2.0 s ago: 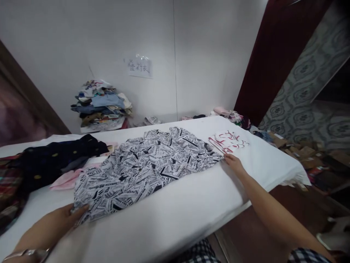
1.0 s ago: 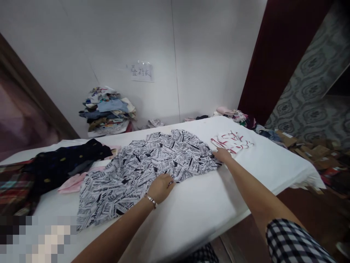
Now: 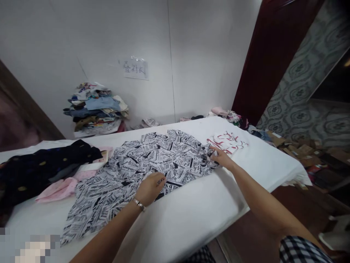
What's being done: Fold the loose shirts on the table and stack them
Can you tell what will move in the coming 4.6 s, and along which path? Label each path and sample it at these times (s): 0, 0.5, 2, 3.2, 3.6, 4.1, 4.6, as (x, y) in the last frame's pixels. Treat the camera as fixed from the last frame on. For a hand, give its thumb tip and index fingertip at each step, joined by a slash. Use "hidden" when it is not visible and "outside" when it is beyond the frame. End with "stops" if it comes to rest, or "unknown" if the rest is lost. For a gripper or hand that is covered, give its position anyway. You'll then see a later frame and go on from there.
left hand: (166, 180)/(166, 182) (164, 184)/(165, 187) (184, 166)/(191, 162) (205, 167)/(203, 171) (218, 156)/(211, 163) (214, 166)/(213, 163) (207, 158)/(202, 153)
right hand: (212, 157)/(210, 147) (223, 151)/(222, 153) (231, 166)/(224, 161) (225, 160)/(229, 163) (223, 181)/(215, 178) (221, 157)/(223, 158) (215, 147)/(214, 142)

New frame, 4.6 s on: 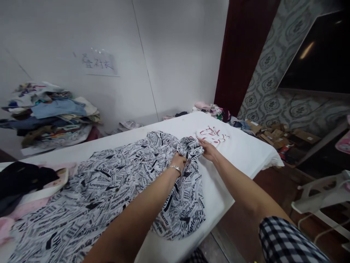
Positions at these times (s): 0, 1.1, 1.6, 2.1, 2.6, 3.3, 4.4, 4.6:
black and white newspaper-print shirt: (120, 183) (120, 184) (123, 179) (123, 178) (123, 178) (124, 177) (135, 185) (132, 193)
right hand: (197, 145)/(196, 141) (207, 157)/(206, 151) (198, 151)/(198, 151) (194, 152)/(197, 155) (194, 147)/(194, 149) (198, 143)/(197, 140) (178, 210)/(170, 202) (186, 220)/(181, 208)

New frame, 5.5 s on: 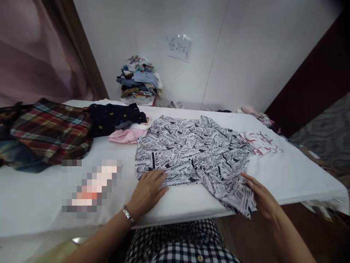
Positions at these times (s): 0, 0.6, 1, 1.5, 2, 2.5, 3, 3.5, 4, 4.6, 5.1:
black and white newspaper-print shirt: (190, 151) (189, 150) (190, 148) (187, 146) (186, 149) (187, 150) (189, 150) (190, 149) (191, 136) (188, 137) (191, 141)
left hand: (166, 186)/(169, 176) (167, 189)/(172, 185) (166, 191)/(167, 194) (159, 190)/(165, 190) (159, 192)/(163, 183) (163, 189)/(165, 189) (163, 190)/(165, 195) (162, 190)/(166, 194) (163, 128)/(160, 129) (152, 150)/(147, 151) (147, 156)/(143, 159)
right hand: (247, 181)/(242, 175) (289, 186)/(282, 177) outside/(333, 169) (271, 157)/(267, 153) (249, 158)/(251, 161) (255, 165)/(258, 168) (240, 176)/(237, 168) (270, 177)/(266, 179) (229, 107)/(230, 111) (239, 150)/(240, 153) (248, 157)/(246, 158)

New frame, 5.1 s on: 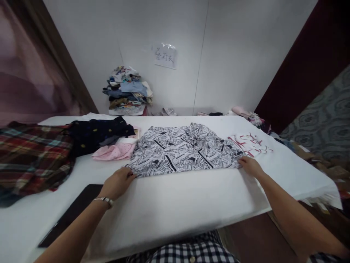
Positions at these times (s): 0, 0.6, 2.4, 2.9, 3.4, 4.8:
left hand: (135, 172)/(131, 176) (150, 153)/(151, 152) (166, 158)/(165, 151) (175, 149)/(172, 146) (170, 125)/(170, 121) (161, 165)/(162, 155)
right hand: (240, 161)/(239, 162) (199, 163)/(198, 155) (192, 128)/(188, 127) (204, 153)/(199, 148) unknown

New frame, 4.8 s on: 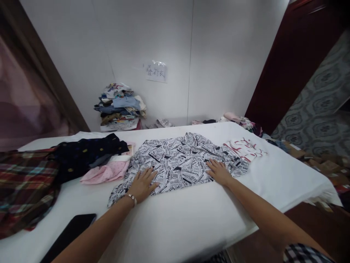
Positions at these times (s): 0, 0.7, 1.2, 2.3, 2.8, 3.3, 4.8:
black and white newspaper-print shirt: (178, 163) (180, 163) (179, 164) (181, 163) (186, 167) (188, 170) (181, 181)
left hand: (158, 181)/(158, 171) (157, 182)/(157, 171) (138, 199)/(145, 193) (140, 193)/(140, 189) (139, 200)/(139, 195) (137, 205)/(141, 198) (157, 203)/(158, 190)
right hand: (206, 170)/(205, 162) (206, 171)/(206, 162) (234, 180)/(223, 174) (240, 172)/(230, 167) (244, 176)/(234, 171) (245, 179)/(235, 174) (238, 182)/(231, 174)

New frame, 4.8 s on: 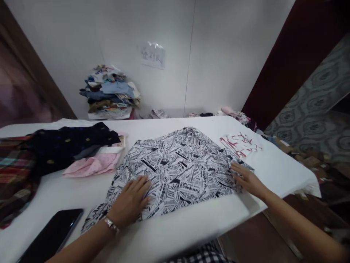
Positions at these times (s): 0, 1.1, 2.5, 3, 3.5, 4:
left hand: (151, 198)/(152, 185) (145, 174)/(146, 167) (164, 153)/(164, 151) (152, 142)/(153, 143) (149, 141)/(149, 140) (185, 139)/(186, 139)
right hand: (234, 177)/(227, 169) (217, 158)/(214, 156) (203, 131)/(202, 130) (192, 130)/(191, 130) (203, 112)/(203, 113) (193, 143)/(189, 143)

